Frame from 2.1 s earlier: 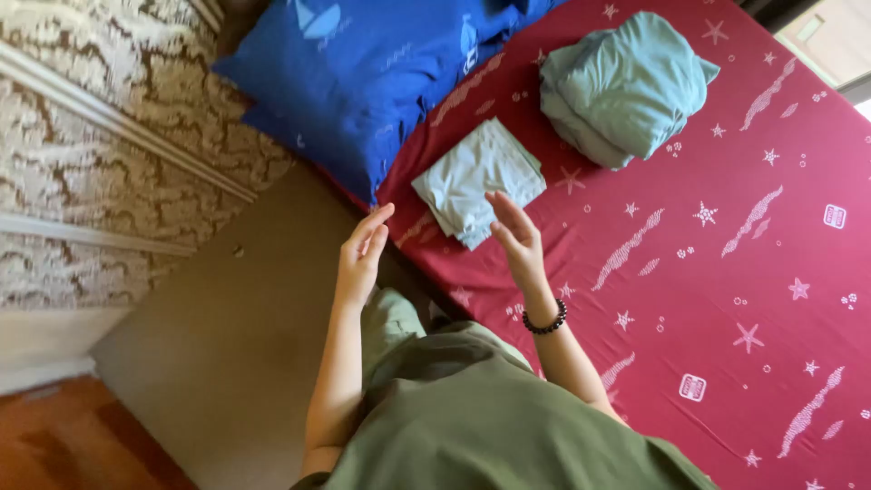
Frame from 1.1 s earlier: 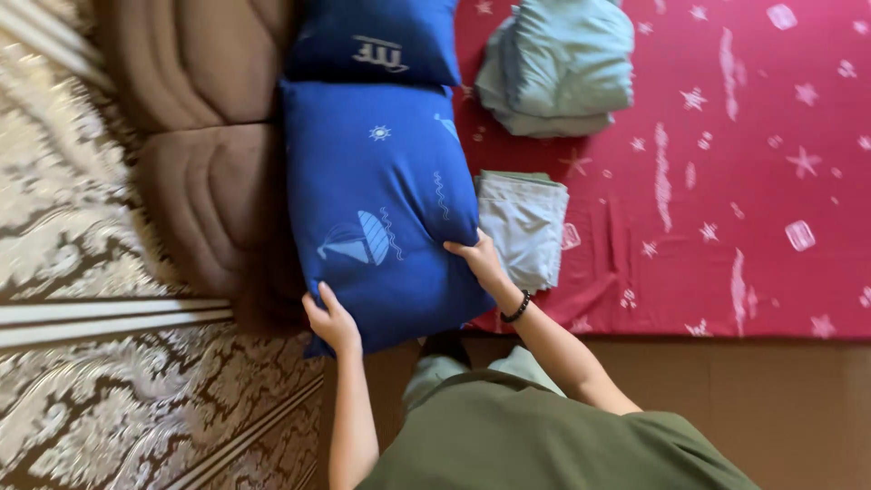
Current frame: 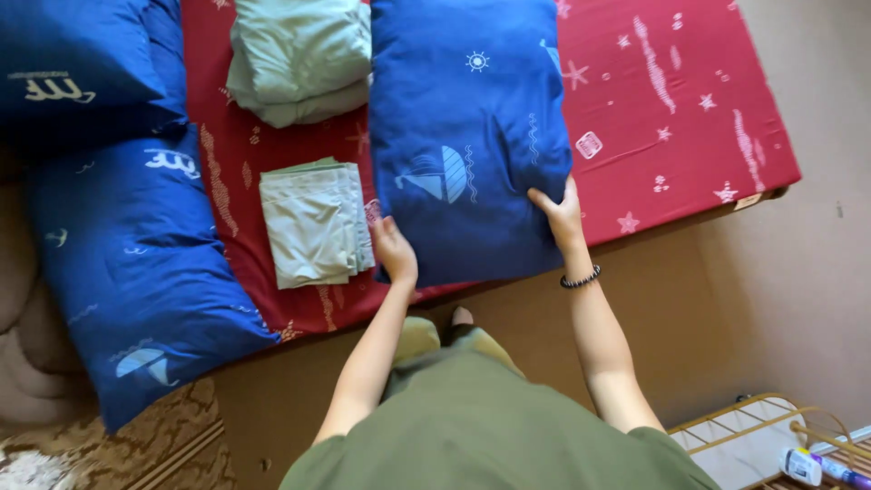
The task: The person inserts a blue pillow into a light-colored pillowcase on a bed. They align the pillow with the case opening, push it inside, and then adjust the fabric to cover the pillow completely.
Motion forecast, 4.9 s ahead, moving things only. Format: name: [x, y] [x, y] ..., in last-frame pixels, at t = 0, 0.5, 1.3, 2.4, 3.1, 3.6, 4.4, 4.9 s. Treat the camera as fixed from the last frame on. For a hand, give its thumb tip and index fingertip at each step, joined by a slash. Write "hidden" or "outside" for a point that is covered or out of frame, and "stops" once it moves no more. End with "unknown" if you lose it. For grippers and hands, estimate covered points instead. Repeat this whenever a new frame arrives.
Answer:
blue sailboat-print pillow: [470, 133] [472, 113] [461, 116] [470, 74] stops
light gray-green pillowcase: [313, 225] [313, 225] [339, 229] [404, 150] [438, 173] [442, 161] [439, 186] [433, 184]
left hand: [389, 218]/[391, 223] [417, 218]/[413, 213] [365, 263]/[356, 260] [475, 160]/[440, 143] [399, 122]/[412, 129] [357, 115]/[371, 121] [420, 125]/[422, 117] [398, 144]/[408, 122]
right hand: [530, 191]/[549, 162] [486, 197]/[504, 168] [470, 228]/[486, 192] [473, 97]/[453, 91] [486, 138]/[478, 127] [548, 90]/[559, 70] [415, 164]/[429, 96] [464, 146]/[447, 122]

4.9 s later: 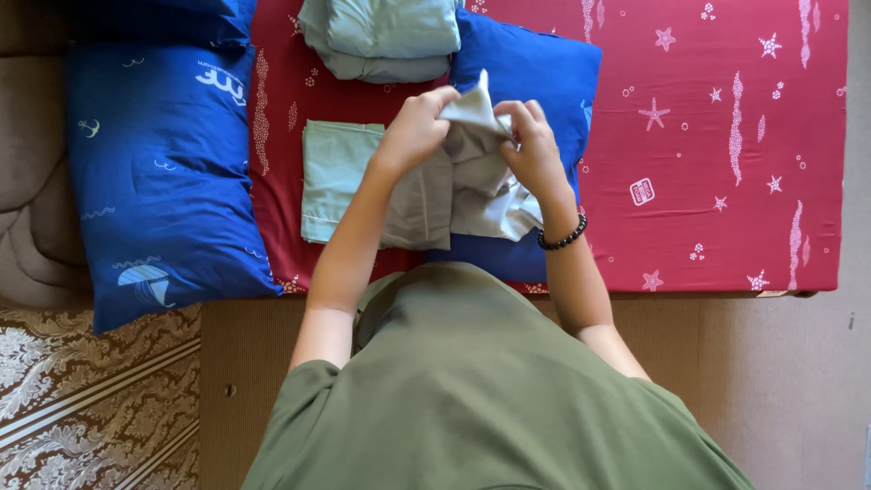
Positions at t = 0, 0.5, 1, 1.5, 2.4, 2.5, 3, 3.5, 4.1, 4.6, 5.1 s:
blue sailboat-print pillow: [547, 129] [547, 129] [547, 129] [547, 129] [547, 129] [547, 129] [547, 129] [547, 129] [515, 106] [553, 100] [547, 71]
light gray-green pillowcase: [463, 177] [468, 170] [488, 141] [497, 158] [431, 137] [397, 96] [372, 134] [368, 144] [356, 138] [356, 138] [352, 122]
left hand: [442, 120]/[459, 101] [492, 138]/[483, 110] [352, 122]/[359, 111] [362, 126]/[375, 114] [334, 101]/[348, 101] [241, 68]/[255, 55] [293, 242]/[282, 229] [421, 112]/[418, 92] [388, 97]/[389, 90] [407, 54]/[411, 58] [474, 93]/[459, 82]
right hand: [505, 146]/[497, 117] [486, 131]/[484, 103] [657, 89]/[661, 82] [685, 124]/[684, 120] [523, 87]/[507, 71] outside [505, 75]/[508, 58] [473, 99]/[463, 68] [503, 160]/[507, 159] [570, 178]/[573, 179] [582, 156]/[584, 150]

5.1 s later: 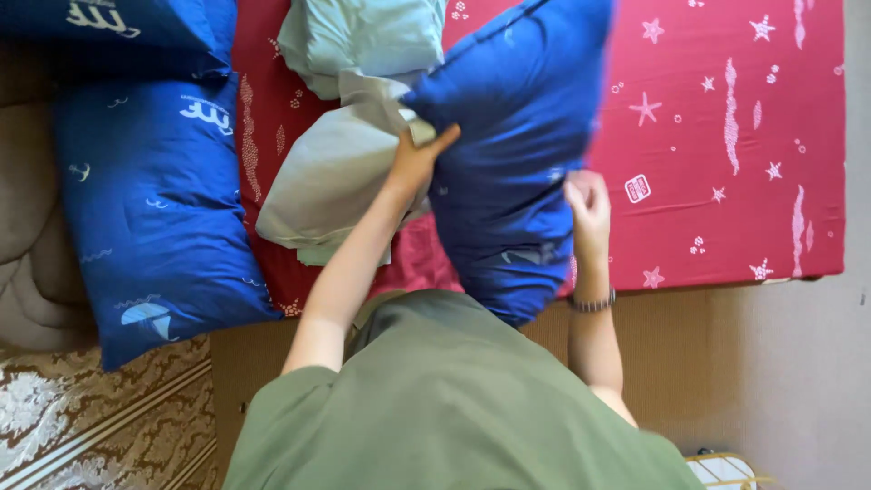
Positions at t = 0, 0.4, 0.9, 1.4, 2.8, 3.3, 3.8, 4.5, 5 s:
blue sailboat-print pillow: [514, 150] [518, 181] [524, 170] [537, 189] [427, 289] stops
light gray-green pillowcase: [333, 170] [346, 209] [359, 218] [346, 189] [402, 177] [389, 223] [412, 226] [420, 220] [424, 212]
left hand: [454, 133]/[439, 120] [458, 187]/[435, 155] [385, 137]/[381, 129] [372, 67]/[363, 55] [297, 167]/[297, 153] [402, 211]/[373, 168] [365, 200]/[367, 177] [385, 220]/[377, 183] [384, 206]/[365, 180]
right hand: [569, 186]/[570, 179] [629, 78]/[604, 59] [632, 113]/[657, 92] [636, 152]/[665, 131] [495, 139]/[485, 127] [430, 188]/[418, 171] [459, 188]/[446, 172] [453, 183]/[437, 169] [477, 183]/[459, 158]

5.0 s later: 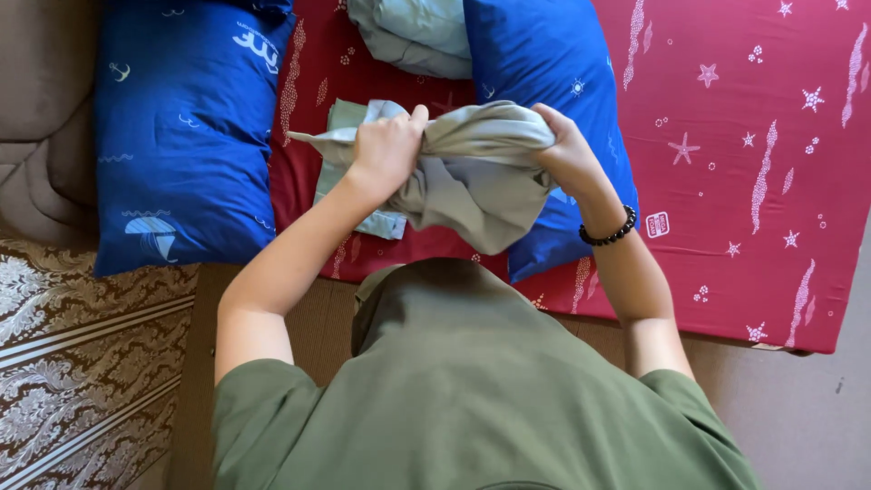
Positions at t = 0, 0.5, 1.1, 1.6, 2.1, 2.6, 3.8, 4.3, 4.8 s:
blue sailboat-print pillow: [558, 116] [558, 116] [558, 116] [558, 116] [558, 116] [558, 116] [558, 116] [558, 116] outside
light gray-green pillowcase: [463, 170] [461, 162] [458, 161] [462, 162] [454, 160] [487, 134] [472, 25] [474, 20] [455, 67]
left hand: [424, 156]/[413, 125] [405, 136]/[409, 107] [395, 132]/[396, 118] [396, 125]/[398, 109] [425, 157]/[412, 130] [408, 103]/[411, 75] [485, 65]/[475, 63] [472, 90]/[461, 85] [452, 125]/[443, 121]
right hand: [522, 152]/[511, 123] [525, 128]/[526, 102] [534, 143]/[525, 127] [527, 145]/[517, 124] [489, 128]/[487, 103] [565, 125]/[566, 85] [535, 59]/[537, 48] [519, 3]/outside [523, 40]/[520, 29]

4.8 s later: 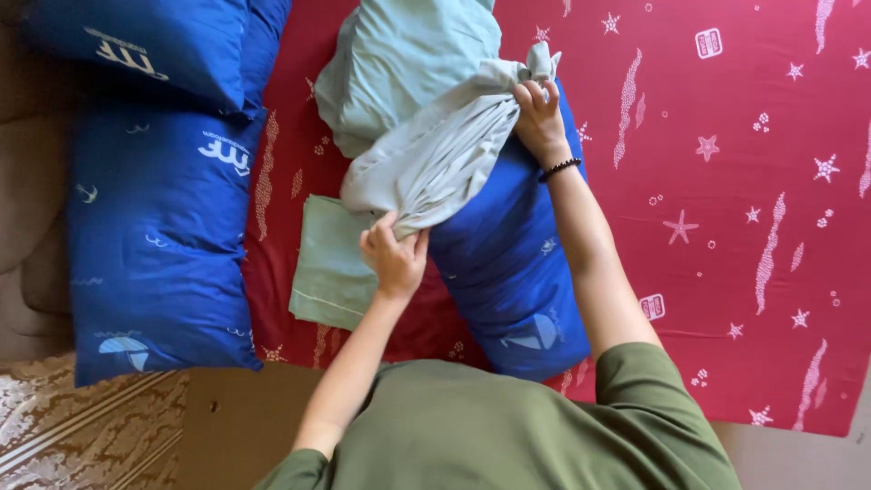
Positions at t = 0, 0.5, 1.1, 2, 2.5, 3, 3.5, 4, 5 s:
blue sailboat-print pillow: [506, 229] [504, 252] [493, 263] [490, 285] [488, 296] [496, 325] [524, 318] [530, 299] [511, 308]
light gray-green pillowcase: [435, 152] [440, 159] [415, 185] [405, 229] [399, 222] [411, 225] [453, 220] [478, 236] [425, 218]
left hand: [430, 233]/[420, 227] [395, 226]/[394, 209] [358, 253]/[341, 242] [468, 244]/[457, 223] [436, 265]/[437, 253] [438, 285]/[430, 265] [477, 266]/[465, 245] [480, 309]/[489, 301] [460, 341]/[451, 326]
right hand: [514, 105]/[511, 95] [508, 154]/[529, 118] [464, 197]/[461, 185] [453, 202]/[447, 193] [465, 191]/[465, 184] [469, 232]/[469, 227] [523, 251]/[521, 247] [575, 269]/[564, 246] [523, 286]/[533, 266]

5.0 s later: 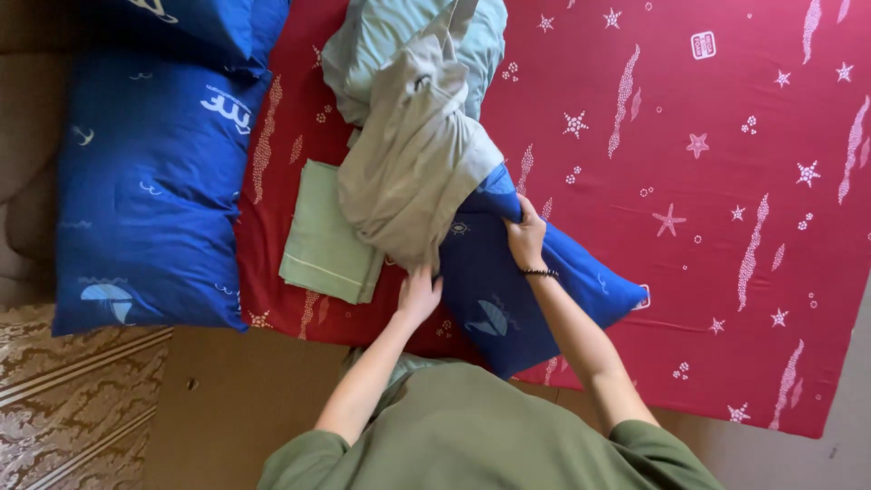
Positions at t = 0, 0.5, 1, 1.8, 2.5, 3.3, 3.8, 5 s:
blue sailboat-print pillow: [490, 245] [438, 200] [441, 251] [419, 256] [416, 267] [412, 253] [406, 259] [385, 331]
light gray-green pillowcase: [411, 157] [309, 164] [316, 204] [307, 241] [330, 241] [346, 224] [334, 229] [308, 263]
left hand: [440, 281]/[432, 267] [370, 266]/[358, 252] [343, 284]/[328, 286] [380, 316]/[375, 324] [430, 240]/[429, 242] [469, 228]/[469, 228] [380, 308]/[353, 291] [387, 307]/[393, 307]
right hand: [502, 212]/[512, 192] [439, 294]/[415, 276] [383, 306]/[363, 283] [380, 289]/[375, 284] [427, 250]/[427, 244] [458, 249]/[461, 253] [435, 288]/[442, 250] [409, 393]/[403, 345]

